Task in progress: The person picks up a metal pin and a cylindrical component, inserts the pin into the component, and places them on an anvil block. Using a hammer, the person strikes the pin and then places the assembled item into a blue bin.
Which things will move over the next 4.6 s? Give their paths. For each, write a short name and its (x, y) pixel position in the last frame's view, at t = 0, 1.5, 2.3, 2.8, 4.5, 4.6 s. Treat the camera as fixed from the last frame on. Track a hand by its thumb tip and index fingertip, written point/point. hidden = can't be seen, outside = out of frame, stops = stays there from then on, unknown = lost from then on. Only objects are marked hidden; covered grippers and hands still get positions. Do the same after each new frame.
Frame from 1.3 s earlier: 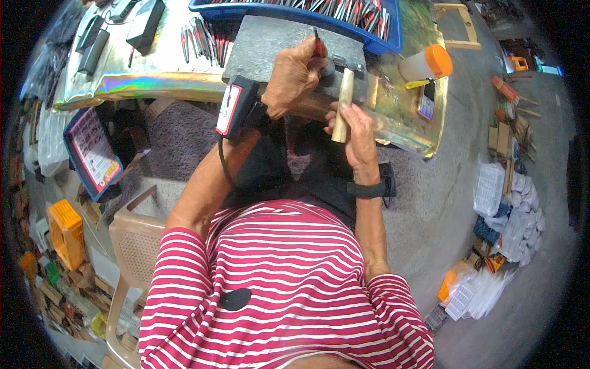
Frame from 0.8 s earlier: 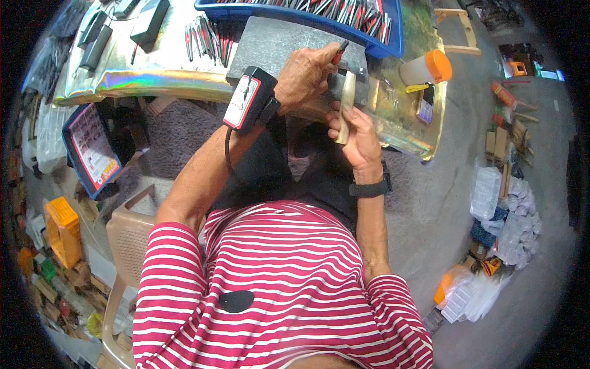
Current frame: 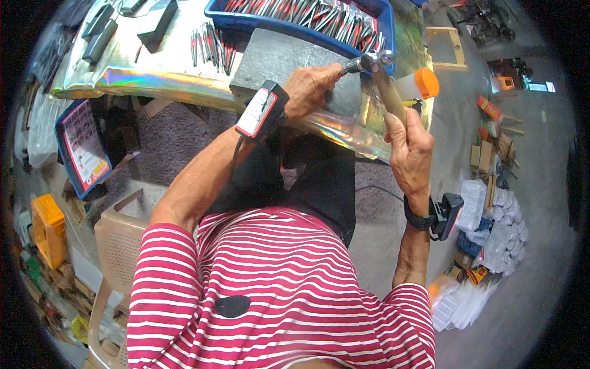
wooden-handled ball-peen hammer: (389, 92) (348, 105) (344, 109) stops
red and black cylindrical tool: (338, 75) (332, 58) hidden hidden hidden hidden
left hand: (330, 83)/(332, 78) (326, 73)/(331, 63) (268, 5)/(268, 0) (188, 53)/(187, 52) (177, 52)/(175, 49) (176, 52)/(172, 49)
right hand: (390, 116)/(391, 112) (350, 114)/(337, 123) (348, 118)/(335, 126) (359, 119)/(338, 127) (387, 120)/(387, 121) (387, 119)/(388, 121)

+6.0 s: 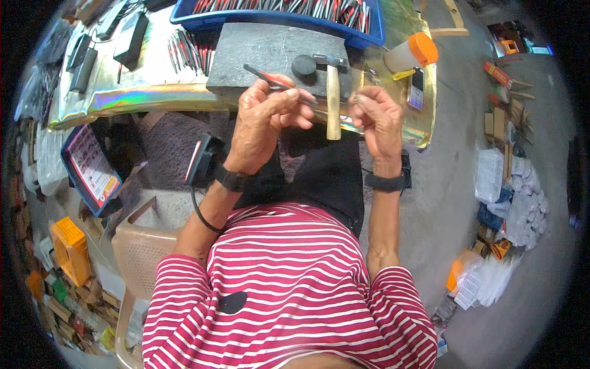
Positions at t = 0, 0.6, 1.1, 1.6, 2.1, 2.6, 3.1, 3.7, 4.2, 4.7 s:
red and black cylindrical tool: (275, 82) (282, 93) (283, 98) (281, 102) (282, 103) (282, 103) (282, 103) (281, 104) (279, 102) (278, 98)
small metal pin: (353, 98) (318, 104) (315, 109) hidden hidden hidden hidden hidden hidden hidden
left hand: (291, 90)/(295, 83) (288, 96)/(295, 90) (288, 102)/(292, 97) stops
right hand: (363, 97)/(361, 91) (324, 103)/(323, 102) (323, 106)/(323, 106) unknown

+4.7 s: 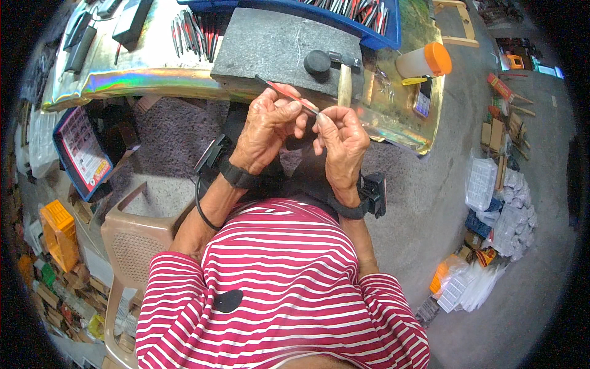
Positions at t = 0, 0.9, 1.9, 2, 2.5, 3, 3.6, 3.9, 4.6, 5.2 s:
red and black cylindrical tool: (287, 93) (282, 92) (279, 88) (281, 88) (277, 91) (277, 93) (277, 95) (276, 95) (275, 93) (284, 77)
left hand: (297, 103)/(297, 94) (301, 104)/(302, 97) (300, 102)/(298, 95) (299, 103)/(298, 96) (291, 101)/(291, 105) (293, 104)/(292, 104) (292, 108)/(289, 105) (291, 109)/(290, 106) (290, 107)/(289, 105) (302, 92)/(298, 86)
right hand: (318, 118)/(321, 117) (313, 119)/(314, 122) (307, 120)/(305, 125) (307, 120)/(304, 126) (300, 124)/(298, 130) (300, 125)/(297, 130) (297, 126)/(295, 132) (296, 129)/(295, 134) (297, 129)/(294, 129) (319, 119)/(315, 112)

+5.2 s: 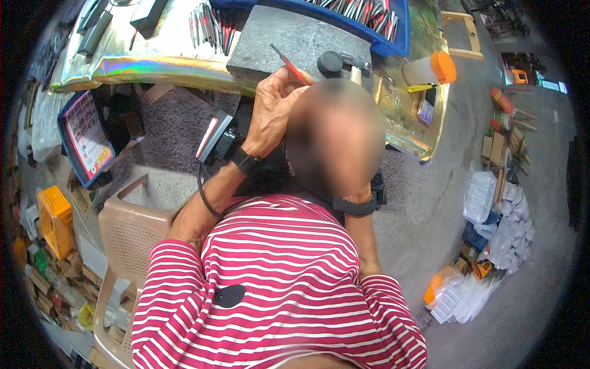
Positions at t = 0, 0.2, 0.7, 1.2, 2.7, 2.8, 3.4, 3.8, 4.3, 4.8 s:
wooden-handled ball-peen hammer: (356, 76) (356, 76) (356, 76) (356, 76) (356, 95) (355, 95) (412, 78) (414, 75) (416, 67) (423, 77)
red and black cylindrical tool: (298, 74) (302, 64) (307, 51) (322, 43) (337, 54) (337, 53) (343, 58) stops
left hand: (315, 89)/(311, 83) (321, 81)/(317, 74) (323, 66)/(322, 59) (332, 58)/(332, 52) (323, 68)/(334, 58) (323, 69)/(334, 58) (334, 69)/(337, 62) (336, 66)/(340, 60) stops
right hand: (329, 115)/(325, 110) (337, 110)/(331, 100) (340, 94)/(331, 81) (349, 90)/(339, 75) (352, 110)/(344, 113) (349, 111)/(340, 113) (399, 104)/(391, 112) (409, 107)/(412, 102) (417, 104)/(420, 102) (414, 108)/(421, 107)

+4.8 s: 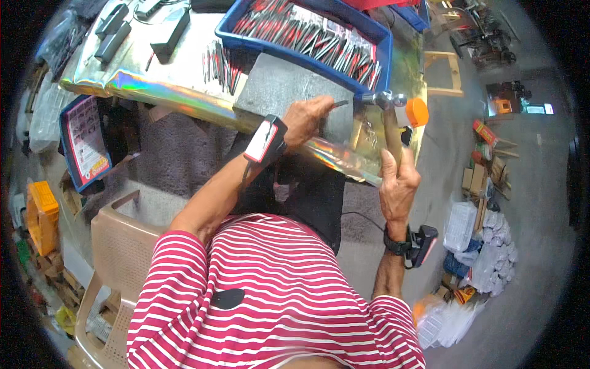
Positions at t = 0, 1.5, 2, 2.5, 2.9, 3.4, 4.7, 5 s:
wooden-handled ball-peen hammer: (391, 129) (337, 137) stops
red and black cylindrical tool: hidden hidden hidden hidden (185, 68) (187, 87) (298, 102) (300, 107)
small metal pin: hidden hidden hidden hidden hidden hidden (343, 122) (329, 122)
left hand: (324, 113)/(328, 107) (241, 25)/(240, 21) (209, 67)/(200, 63) (194, 66)/(188, 56) (189, 69)/(188, 66) (190, 88)/(192, 88) (305, 108)/(308, 105) (303, 107)/(309, 108)
right hand: (385, 152)/(391, 151) (342, 142)/(334, 156) (351, 146)/(343, 160) (377, 147)/(375, 148) (376, 147)/(374, 146) (377, 139)/(377, 141) (355, 122)/(352, 120) (338, 120)/(334, 121)

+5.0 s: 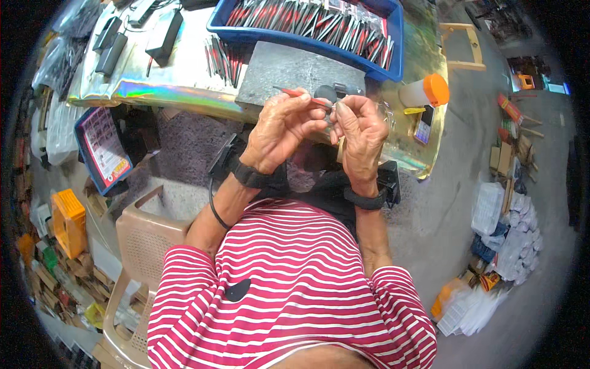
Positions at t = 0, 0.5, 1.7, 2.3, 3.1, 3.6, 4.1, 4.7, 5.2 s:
wooden-handled ball-peen hammer: (345, 92) (345, 92) (345, 92) (345, 92) (345, 92) (348, 124) (402, 106) (477, 124) (376, 119)
red and black cylindrical tool: (300, 95) (302, 97) (310, 86) (315, 76) (318, 77) (337, 85) (337, 88) (339, 89) (345, 89)
left hand: (303, 94)/(310, 95) (305, 97)/(313, 99) (319, 94)/(322, 92) (323, 86)/(324, 87) (325, 85)/(326, 85) (325, 97)/(333, 89) (327, 100)/(333, 91) (334, 98)/(335, 91) (334, 100)/(339, 90)
right hand: (343, 105)/(340, 106) (342, 107)/(341, 108) (333, 112)/(327, 102) (361, 130)/(359, 119) (359, 135)/(360, 129) (343, 130)/(338, 134) (401, 127)/(398, 132) (443, 146)/(444, 144) (375, 132)/(374, 142)

